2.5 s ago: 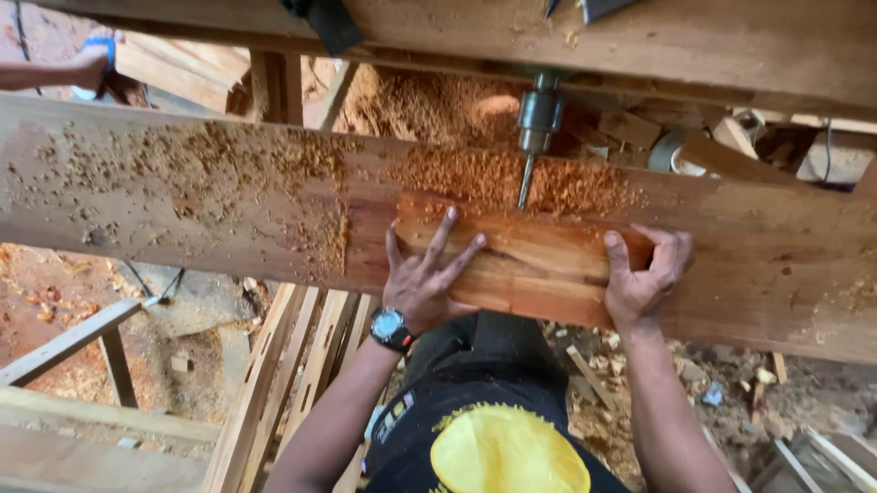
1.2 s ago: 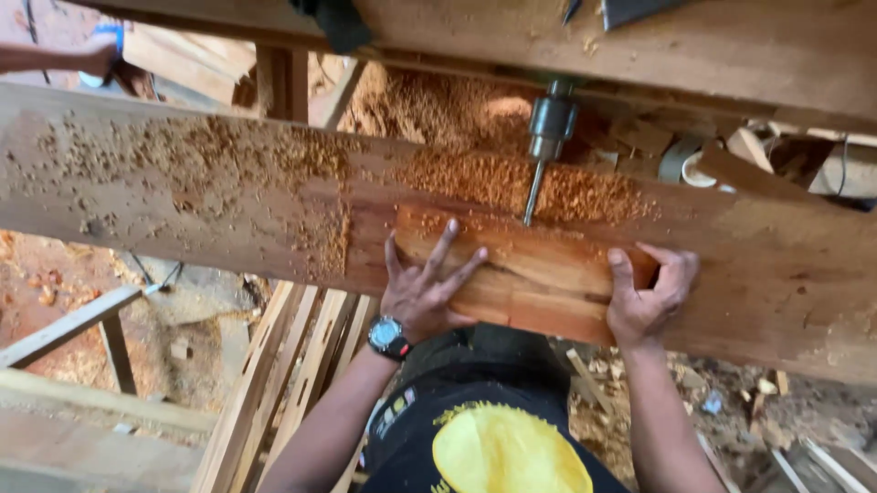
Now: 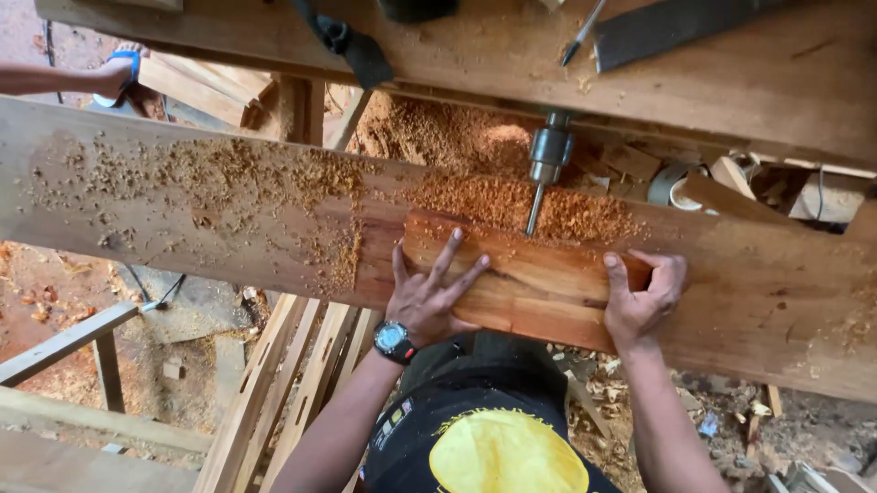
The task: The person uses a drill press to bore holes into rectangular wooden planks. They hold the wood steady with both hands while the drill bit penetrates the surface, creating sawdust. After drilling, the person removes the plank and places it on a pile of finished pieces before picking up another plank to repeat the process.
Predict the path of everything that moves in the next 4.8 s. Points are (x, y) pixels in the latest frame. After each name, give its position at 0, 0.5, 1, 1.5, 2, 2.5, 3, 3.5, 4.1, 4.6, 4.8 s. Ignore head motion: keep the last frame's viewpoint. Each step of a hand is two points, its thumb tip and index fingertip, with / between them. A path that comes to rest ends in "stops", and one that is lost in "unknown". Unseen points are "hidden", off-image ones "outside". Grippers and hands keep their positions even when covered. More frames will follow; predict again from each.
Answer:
short reddish-brown wooden plank: (519, 282) (530, 297) (540, 289) (536, 291) (538, 286) (535, 302) (547, 288) stops
left hand: (485, 323)/(492, 259) (491, 336)/(502, 279) (513, 339)/(506, 266) (499, 331)/(510, 270) (498, 324)/(510, 264) (492, 340)/(507, 281) (519, 342)/(512, 264) (496, 329)/(514, 269) (501, 327)/(515, 264) stops
right hand: (612, 259)/(635, 258) (619, 277)/(642, 274) (633, 263)/(657, 260) (626, 268)/(648, 268) (626, 258)/(650, 259) (625, 281)/(647, 280) (640, 262)/(661, 262) (632, 264)/(655, 267) (633, 257)/(658, 261) stops

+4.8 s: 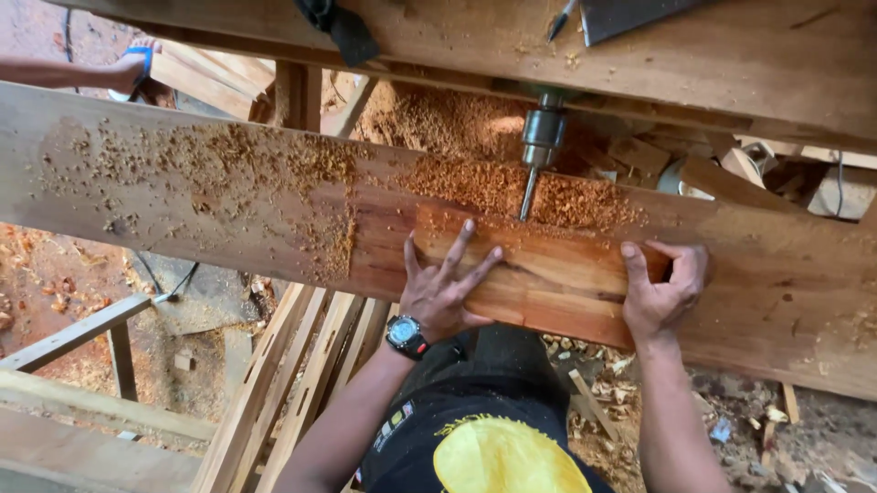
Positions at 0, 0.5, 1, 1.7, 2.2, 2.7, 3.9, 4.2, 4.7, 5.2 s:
short reddish-brown wooden plank: (537, 275) (538, 277) (536, 284) (538, 283) (540, 279) (535, 282) (543, 287) (549, 282) (546, 292) (549, 282)
left hand: (499, 315)/(507, 252) (508, 331)/(502, 254) (498, 336)/(501, 262) (500, 338)/(505, 260) (505, 334)/(505, 256) (493, 319)/(501, 262) (512, 341)/(508, 267) (517, 336)/(513, 260) (501, 342)/(512, 269) (518, 336)/(514, 261)
right hand: (628, 244)/(653, 246) (631, 251)/(655, 254) (630, 267)/(651, 273) (633, 271)/(653, 277) (637, 255)/(660, 264) (626, 259)/(651, 268) (640, 266)/(661, 275) (647, 251)/(671, 264) (641, 275)/(662, 284) (648, 254)/(671, 267)

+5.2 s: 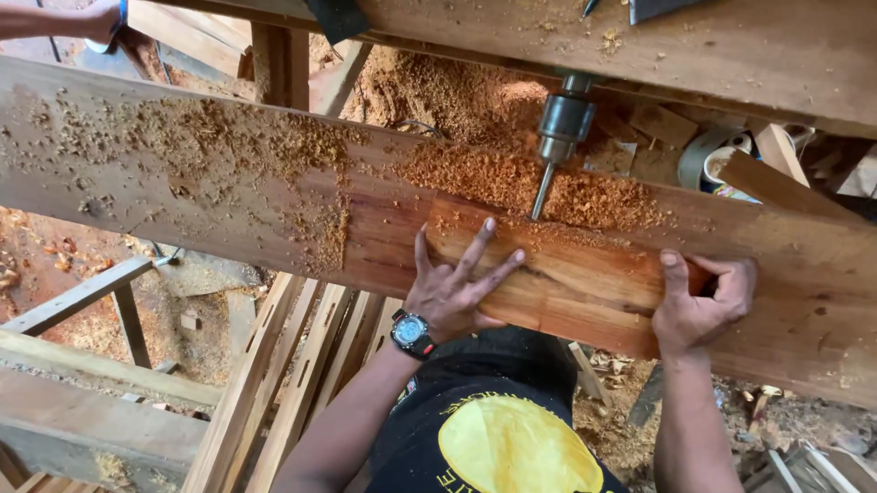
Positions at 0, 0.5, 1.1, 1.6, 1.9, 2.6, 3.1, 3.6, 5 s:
short reddish-brown wooden plank: (558, 278) (555, 280) (555, 283) (560, 276) (561, 279) (558, 276) (547, 274) (547, 270) (541, 268)
left hand: (521, 332)/(521, 255) (515, 331)/(518, 259) (500, 332)/(521, 259) (521, 331)/(520, 251) (517, 337)/(524, 255) (522, 331)/(519, 253) (511, 331)/(509, 254) (509, 328)/(510, 249) (494, 326)/(498, 247)
right hand: (671, 254)/(693, 267) (665, 265)/(686, 275) (662, 275)/(684, 285) (670, 251)/(695, 265) (670, 261)/(695, 272) (669, 254)/(692, 266) (658, 257)/(681, 270) (658, 253)/(680, 265) (649, 242)/(676, 256)

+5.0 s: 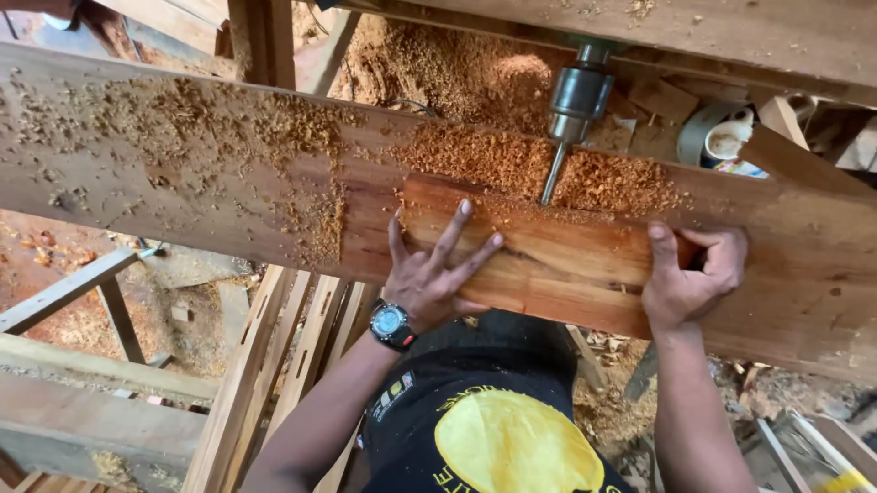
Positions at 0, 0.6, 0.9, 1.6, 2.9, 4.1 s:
short reddish-brown wooden plank: (544, 257) (544, 265) (549, 264) (550, 260) (512, 254) (514, 253)
left hand: (497, 319)/(499, 237) (498, 325)/(504, 245) (501, 324)/(506, 243) (507, 318)/(506, 242) (480, 316)/(471, 230) (471, 303)/(474, 239)
right hand: (657, 228)/(684, 241) (659, 244)/(682, 257) (666, 242)/(688, 256) (669, 235)/(690, 253) (630, 218)/(653, 226) (636, 218)/(659, 239)

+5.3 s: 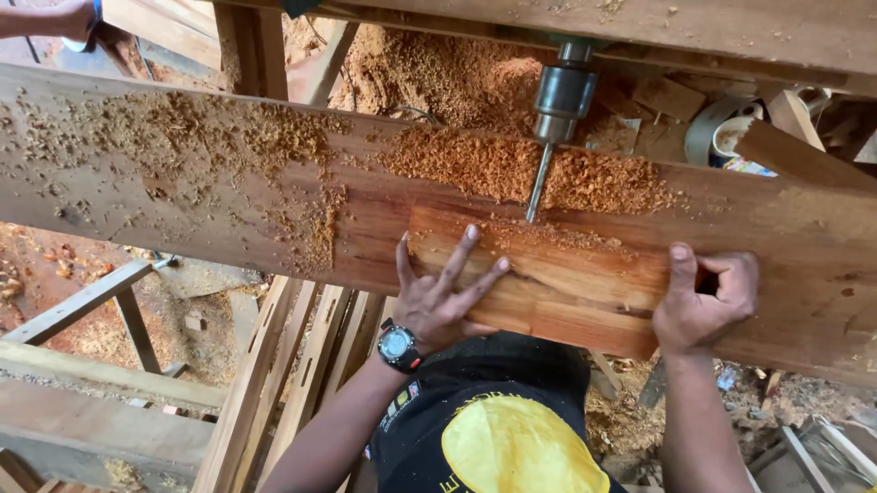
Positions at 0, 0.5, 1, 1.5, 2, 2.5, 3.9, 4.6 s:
short reddish-brown wooden plank: (552, 281) (572, 273) (574, 281) (579, 275) (580, 272) (581, 282) (586, 271) (589, 274)
left hand: (512, 335)/(506, 260) (528, 330)/(524, 250) (532, 337)/(526, 262) (538, 334)/(529, 259) (483, 241)/(405, 183) (485, 243)/(439, 209) (490, 221)/(452, 191) (491, 227)/(447, 192)
right hand: (683, 247)/(696, 273) (720, 233)/(726, 269) (697, 245)/(721, 267) (703, 234)/(729, 259) (702, 235)/(729, 235) (676, 259)/(721, 257) (687, 241)/(730, 242) (695, 248)/(735, 244)

